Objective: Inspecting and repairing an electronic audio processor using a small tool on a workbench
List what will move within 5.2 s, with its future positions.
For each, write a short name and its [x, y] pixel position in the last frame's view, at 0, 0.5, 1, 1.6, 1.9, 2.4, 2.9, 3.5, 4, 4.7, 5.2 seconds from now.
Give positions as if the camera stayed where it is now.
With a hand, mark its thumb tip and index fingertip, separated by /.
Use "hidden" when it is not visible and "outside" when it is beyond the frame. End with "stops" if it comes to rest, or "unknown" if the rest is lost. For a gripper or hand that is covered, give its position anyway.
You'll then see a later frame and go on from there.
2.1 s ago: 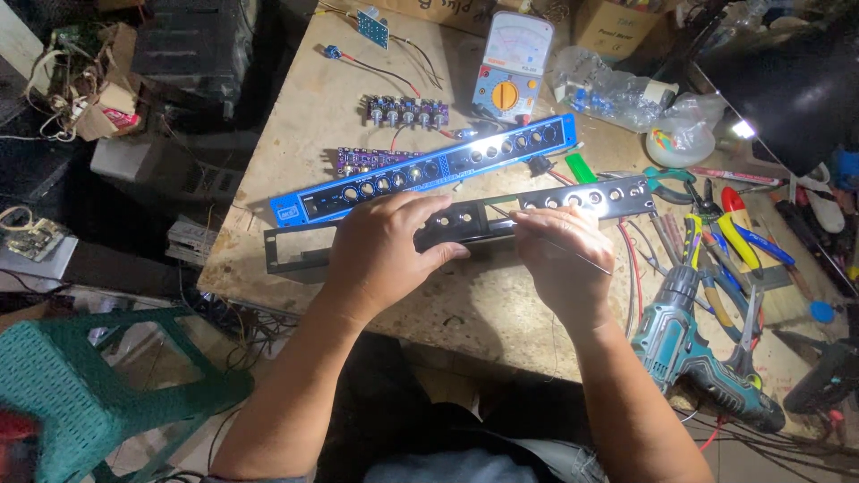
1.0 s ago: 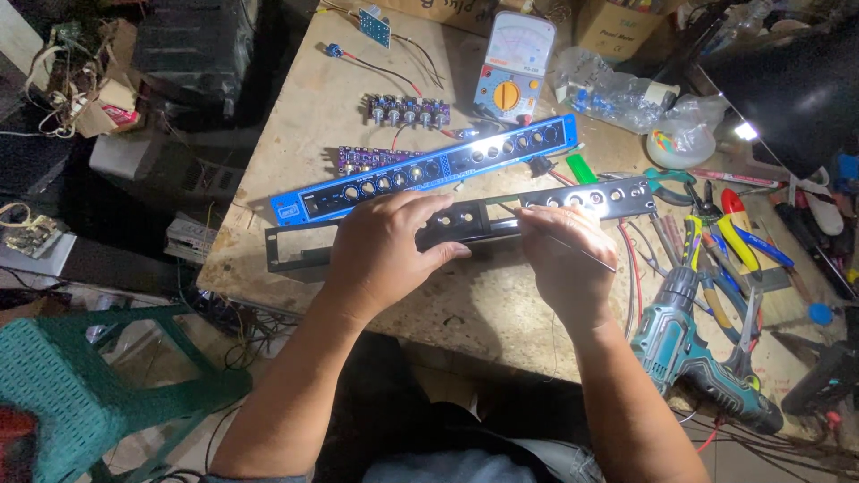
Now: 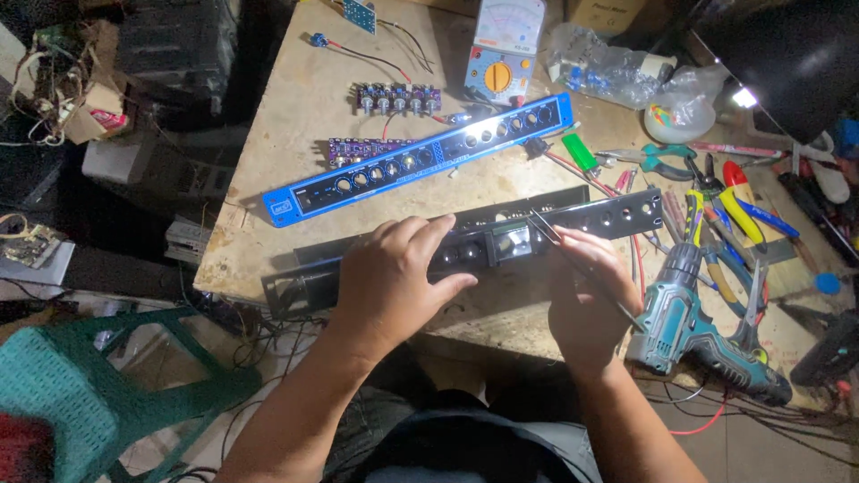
black metal chassis panel: [467, 248] [510, 282] [513, 272] [505, 265] [480, 254] [481, 243] stops
metal tweezers: [585, 270] [581, 351] [577, 341] [597, 328] [630, 262] [612, 257] stops
left hand: [465, 281]/[451, 218] [505, 323]/[489, 272] [517, 311]/[495, 255] [509, 306]/[490, 248] [485, 284]/[480, 230] [486, 273]/[479, 222] stops
right hand: [554, 248]/[563, 242] [551, 328]/[563, 318] [542, 304]/[554, 300] [568, 291]/[575, 290] [572, 246]/[583, 230] [565, 245]/[565, 238] [562, 238]/[558, 236] [556, 249]/[554, 244] [564, 243]/[563, 236] stops

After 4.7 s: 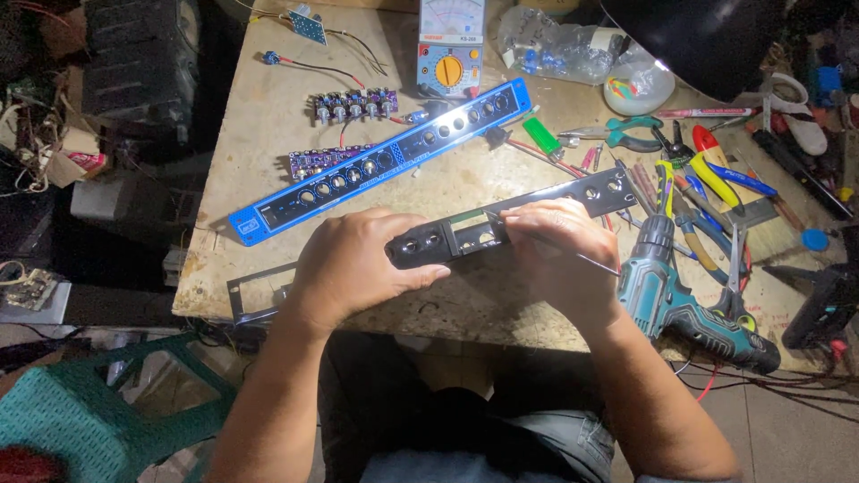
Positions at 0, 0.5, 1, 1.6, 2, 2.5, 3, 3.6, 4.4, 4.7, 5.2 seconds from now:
black metal chassis panel: [434, 243] [434, 242] [433, 243] [433, 244] [432, 244] [433, 244] [432, 244] [432, 244] [440, 243] [451, 242] [450, 241]
left hand: [443, 272]/[431, 223] [441, 273]/[430, 223] [440, 273]/[430, 222] [440, 273]/[431, 224] [440, 270]/[430, 223] [441, 272]/[430, 223] [441, 272]/[430, 223] [442, 273]/[431, 224] [462, 269]/[465, 205] [473, 260]/[482, 202] [472, 257]/[480, 208]

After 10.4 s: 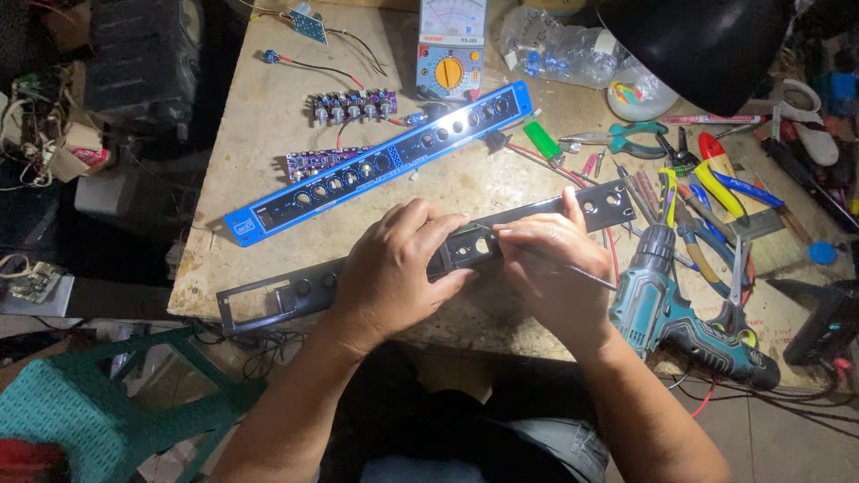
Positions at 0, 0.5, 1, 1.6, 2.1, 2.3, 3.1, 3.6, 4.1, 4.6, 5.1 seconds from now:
black metal chassis panel: [434, 258] [434, 257] [432, 251] [448, 246] [452, 249] [455, 249] [436, 245] [436, 245] [431, 260] [418, 236] [407, 220]
metal tweezers: [553, 259] [553, 255] [567, 241] [564, 240] [569, 241] [570, 241] [563, 237] [589, 222] [689, 215] [739, 193] [696, 239]
left hand: [463, 277]/[465, 223] [463, 279]/[463, 201] [467, 269]/[465, 205] [469, 223]/[472, 213] [494, 206]/[491, 212] [490, 208]/[498, 212] [443, 217]/[450, 209] [386, 385]/[410, 382] [363, 357]/[351, 356] [299, 311]/[213, 278] [278, 304]/[209, 281]
right hand: [501, 247]/[501, 241] [501, 248]/[498, 245] [516, 238]/[511, 228] [519, 237]/[515, 225] [521, 237]/[517, 226] [519, 238]/[518, 224] [516, 239]/[514, 225] [543, 218]/[534, 201] [640, 193]/[645, 184] [704, 171]/[707, 160] [733, 242]/[700, 207]

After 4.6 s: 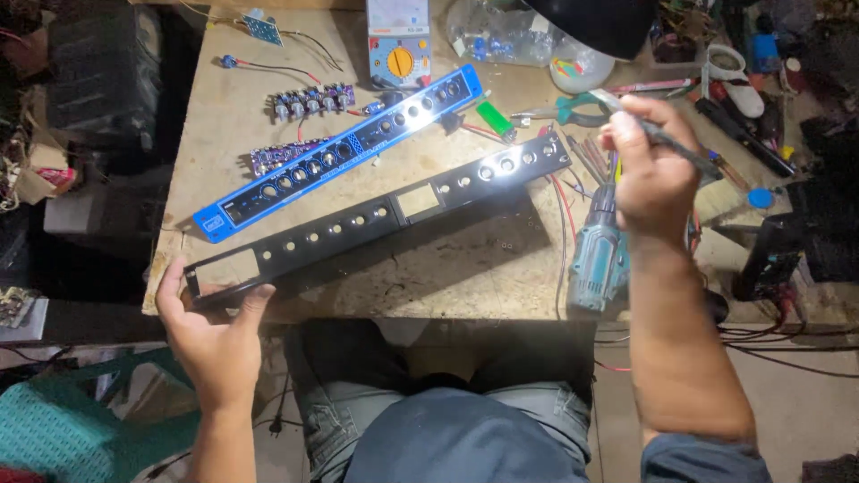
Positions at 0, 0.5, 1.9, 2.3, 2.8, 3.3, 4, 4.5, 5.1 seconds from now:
black metal chassis panel: [385, 219] [374, 204] [307, 198] [316, 205] [348, 237] [350, 226] [354, 222] [341, 210] [318, 238]
blue audio processor faceplate: [345, 150] [345, 150] [345, 150] [345, 150] [345, 150] [341, 155] [355, 139] [267, 129] [265, 208]
metal tweezers: [655, 133] [642, 195] hidden hidden hidden hidden hidden hidden hidden
left hand: [267, 287]/[179, 260] [247, 283]/[176, 263] [180, 312]/[101, 299] [187, 323]/[112, 307] [214, 357]/[146, 337] [190, 327]/[131, 294] [159, 330]/[112, 295] [142, 301]/[64, 287] [102, 306]/[49, 275]
right hand: [623, 117]/[624, 106] [674, 193]/[641, 164] [479, 339]/[465, 308] [450, 315]/[454, 249] [506, 127]/[490, 112] [421, 123]/[422, 93] [433, 97]/[433, 83] [379, 73]/[362, 50] [401, 184]/[354, 123]

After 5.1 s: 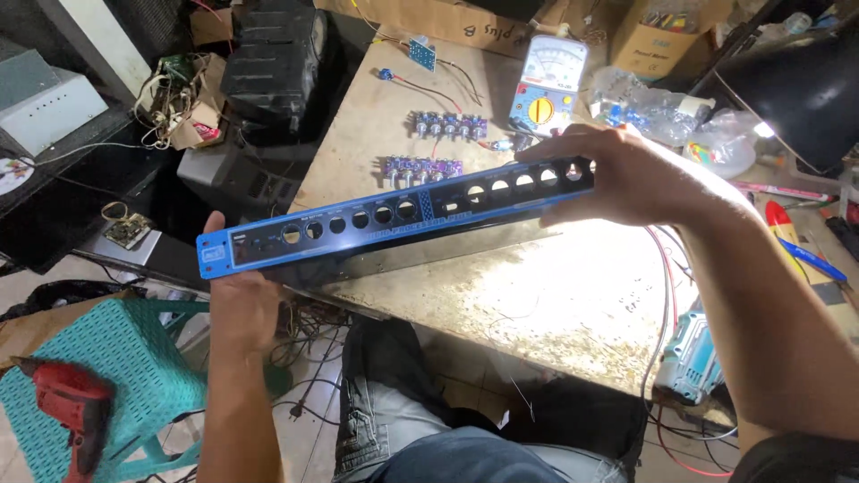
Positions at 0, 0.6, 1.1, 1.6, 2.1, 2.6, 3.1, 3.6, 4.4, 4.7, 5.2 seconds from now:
black metal chassis panel: [416, 247] [420, 247] [442, 255] [436, 267] [441, 257] [445, 227] stops
blue audio processor faceplate: [409, 211] [422, 217] [433, 228] [429, 243] [427, 250] [423, 253] [422, 256] [429, 255] [438, 256] stops
left hand: [257, 256]/[217, 218] [232, 243]/[250, 220] [223, 241]/[245, 232] [219, 259]/[244, 253] [219, 252]/[240, 249] [217, 251]/[240, 250] [220, 257]/[238, 255] [219, 260]/[241, 257] [222, 263]/[248, 259] stops
right hand: [550, 224]/[523, 160] [558, 220]/[558, 168] [600, 231]/[609, 173] [595, 244]/[624, 182] [584, 246]/[638, 199] [582, 252]/[634, 213] [586, 252]/[631, 215] [585, 256]/[638, 218] [589, 255]/[641, 215] stops

